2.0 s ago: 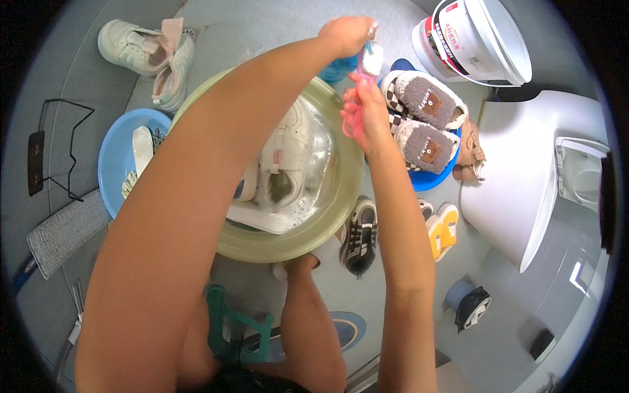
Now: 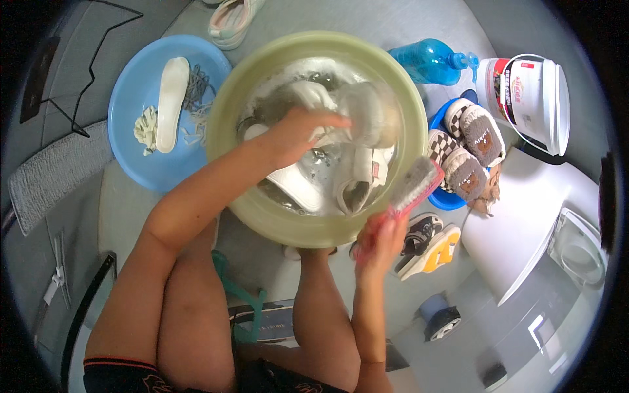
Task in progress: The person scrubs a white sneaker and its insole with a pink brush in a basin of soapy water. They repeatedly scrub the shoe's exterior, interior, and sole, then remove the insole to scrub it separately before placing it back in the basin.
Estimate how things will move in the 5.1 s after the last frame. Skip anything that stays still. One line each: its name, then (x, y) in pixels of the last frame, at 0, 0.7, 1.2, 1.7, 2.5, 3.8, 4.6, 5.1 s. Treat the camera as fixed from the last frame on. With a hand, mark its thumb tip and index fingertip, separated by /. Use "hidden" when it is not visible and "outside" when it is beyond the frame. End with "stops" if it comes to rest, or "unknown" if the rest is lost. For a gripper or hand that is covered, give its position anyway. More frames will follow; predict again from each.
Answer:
pink scrub brush: (405, 201) (393, 183) (368, 190) (390, 178) (390, 194) (379, 146) (385, 199) (321, 196)
white sneaker with blue heel patch: (334, 113) (351, 173) (338, 182) (336, 182) (323, 178) (317, 164) (312, 170) (282, 202)
left hand: (335, 140)/(349, 119) (368, 174)/(380, 175) (358, 198)/(364, 192) (344, 187)/(354, 181) (338, 180)/(340, 172) (321, 148)/(328, 151) (329, 181)/(329, 165) (295, 236)/(302, 212)
right hand: (396, 216)/(393, 201) (389, 217)/(402, 188) (374, 222)/(382, 189) (375, 218)/(382, 185) (366, 228)/(380, 202) (349, 189)/(365, 158) (367, 233)/(382, 204) (333, 231)/(326, 201)

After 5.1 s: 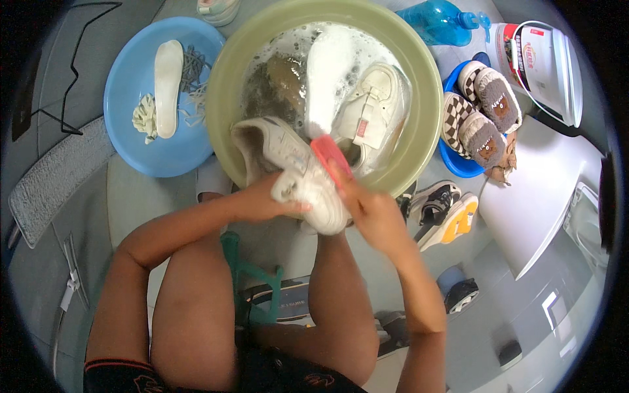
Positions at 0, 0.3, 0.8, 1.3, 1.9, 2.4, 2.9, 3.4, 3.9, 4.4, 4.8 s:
pink scrub brush: (334, 165) (358, 220) (350, 229) (348, 221) (327, 169) (329, 182) (315, 189) (319, 183) (324, 189) (328, 191) (313, 177)
white sneaker with blue heel patch: (293, 175) (295, 173) (294, 172) (290, 171) (288, 169) (285, 168) (283, 165) (287, 166) (294, 160) (295, 157) (290, 156)
left hand: (309, 209)/(315, 183) (309, 209)/(315, 189) (303, 211)/(309, 192) (300, 208)/(304, 188) (295, 206)/(298, 187) (293, 209)/(296, 184) (294, 212)/(298, 196) (286, 212)/(295, 205) (292, 206)/(298, 195) (288, 211)/(293, 202) (281, 207)/(282, 196)
right hand: (349, 202)/(340, 170) (366, 250)/(356, 220) (361, 258)/(349, 227) (353, 246)/(345, 216) (336, 201)/(327, 170) (337, 215)/(328, 183) (329, 217)/(309, 189) (340, 211)/(319, 185) (344, 215)/(321, 188) (346, 222)/(320, 193) (335, 202)/(316, 175)

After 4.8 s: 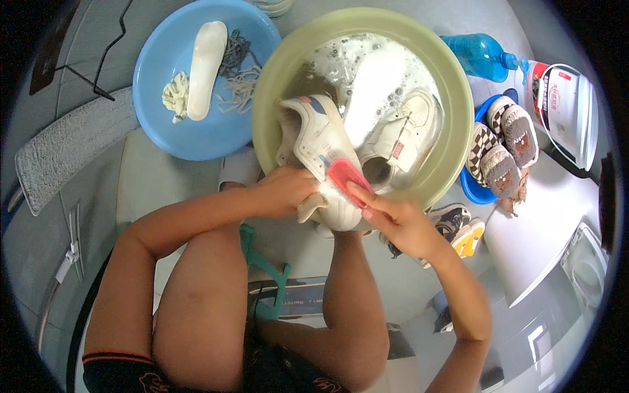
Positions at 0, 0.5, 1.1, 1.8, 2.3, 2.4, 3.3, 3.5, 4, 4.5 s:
pink scrub brush: (352, 185) (340, 155) (346, 151) (530, 293) (494, 364) (484, 360) (545, 328) (531, 314) (515, 323) (538, 304)
white sneaker with blue heel patch: (324, 159) (313, 176) (314, 174) (459, 194) (425, 243) (435, 241) (497, 217) (497, 206) (483, 183) (477, 206)
left hand: (308, 209)/(311, 197) (299, 221)/(299, 206) (302, 216)/(297, 198) (486, 217)/(460, 170) (516, 275)/(476, 183) (519, 275)/(473, 179) (555, 243)/(503, 174) (551, 230)/(504, 168) (528, 217)/(499, 167) (519, 237)/(499, 195)
right hand: (369, 212)/(355, 183) (350, 179)/(340, 150) (352, 179)/(347, 161) (493, 320)/(526, 274) (436, 367)/(509, 363) (424, 362)/(497, 361) (489, 346)/(548, 324) (477, 337)/(532, 306) (481, 346)/(534, 308) (492, 324)/(543, 295)

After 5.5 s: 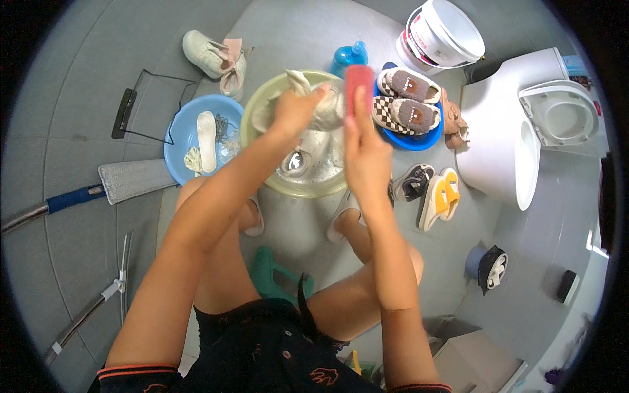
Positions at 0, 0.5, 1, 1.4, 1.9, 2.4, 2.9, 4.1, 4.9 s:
pink scrub brush: (359, 95) (336, 108) (342, 95) (362, 95) (322, 120) (355, 95) (314, 124) (368, 86) (410, 110)
white sneaker with blue heel patch: (314, 105) (321, 107) (319, 100) (328, 104) (321, 94) (320, 108) (321, 88) (326, 87) (335, 89)
left hand: (326, 87)/(321, 97) (319, 86)/(327, 93) (317, 79)/(329, 84) (323, 86)/(334, 89) (316, 87)/(326, 92) (313, 79)/(332, 84) (306, 68)/(325, 78) (294, 62)/(333, 74) (300, 58)/(336, 73)
right hand: (344, 127)/(357, 94) (328, 136)/(340, 102) (331, 131)/(345, 95) (341, 131)/(354, 96) (324, 148)/(334, 110) (336, 127)/(352, 95) (315, 150)/(325, 115) (346, 123)/(358, 87) (395, 112)/(398, 100)

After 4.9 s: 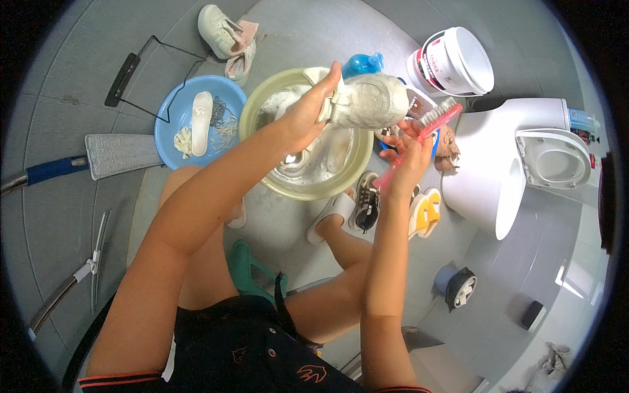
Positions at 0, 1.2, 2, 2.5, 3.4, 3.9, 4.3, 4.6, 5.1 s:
pink scrub brush: (423, 136) (397, 136) (391, 140) (390, 146) (367, 199) (402, 146) (386, 144) (374, 144) (422, 144)
white sneaker with blue heel patch: (359, 101) (332, 108) (334, 107) (338, 112) (352, 122) (373, 125) (359, 126) (350, 119) (343, 105)
left hand: (334, 62)/(361, 84) (382, 136)/(341, 112) (367, 100)/(344, 104) (379, 133)/(377, 110) (389, 114)/(374, 103) (356, 97)/(355, 113) (351, 80)/(355, 101) (338, 63)/(351, 77) (345, 139)/(353, 139)
right hand: (409, 135)/(413, 123) (365, 139)/(377, 138) (359, 144)/(367, 140) (358, 149)/(366, 146) (396, 142)/(358, 140) (367, 149)/(371, 146) (351, 167)/(373, 147) (340, 172)/(363, 152) (392, 142)/(397, 147)

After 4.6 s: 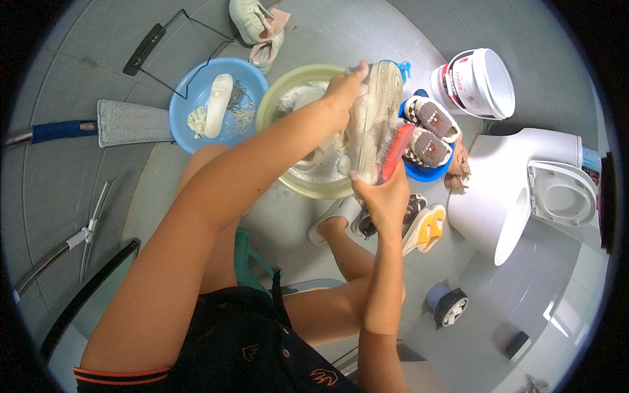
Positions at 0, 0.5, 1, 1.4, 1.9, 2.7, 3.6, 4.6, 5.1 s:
pink scrub brush: (394, 152) (440, 159) (411, 156) (436, 166) (419, 150) (362, 133) (360, 137) (350, 151) (348, 144)
white sneaker with blue heel patch: (374, 123) (368, 108) (375, 129) (380, 139) (385, 94) (341, 92) (340, 105) (345, 117) (348, 107)
left hand: (370, 65)/(379, 82) (364, 142)/(372, 144) (358, 156)/(361, 158) (368, 118)/(354, 123) (375, 110)/(381, 107) (328, 90)/(339, 98) (326, 104)/(335, 112) (329, 112)/(338, 118) (333, 104)/(346, 112)
right hand: (356, 175)/(382, 158) (412, 153)/(415, 159) (386, 168)/(390, 159) (404, 161)/(412, 159) (396, 158)/(401, 157) (353, 158)/(357, 135) (346, 158)/(349, 144) (344, 173)/(345, 159) (346, 169)/(346, 154)

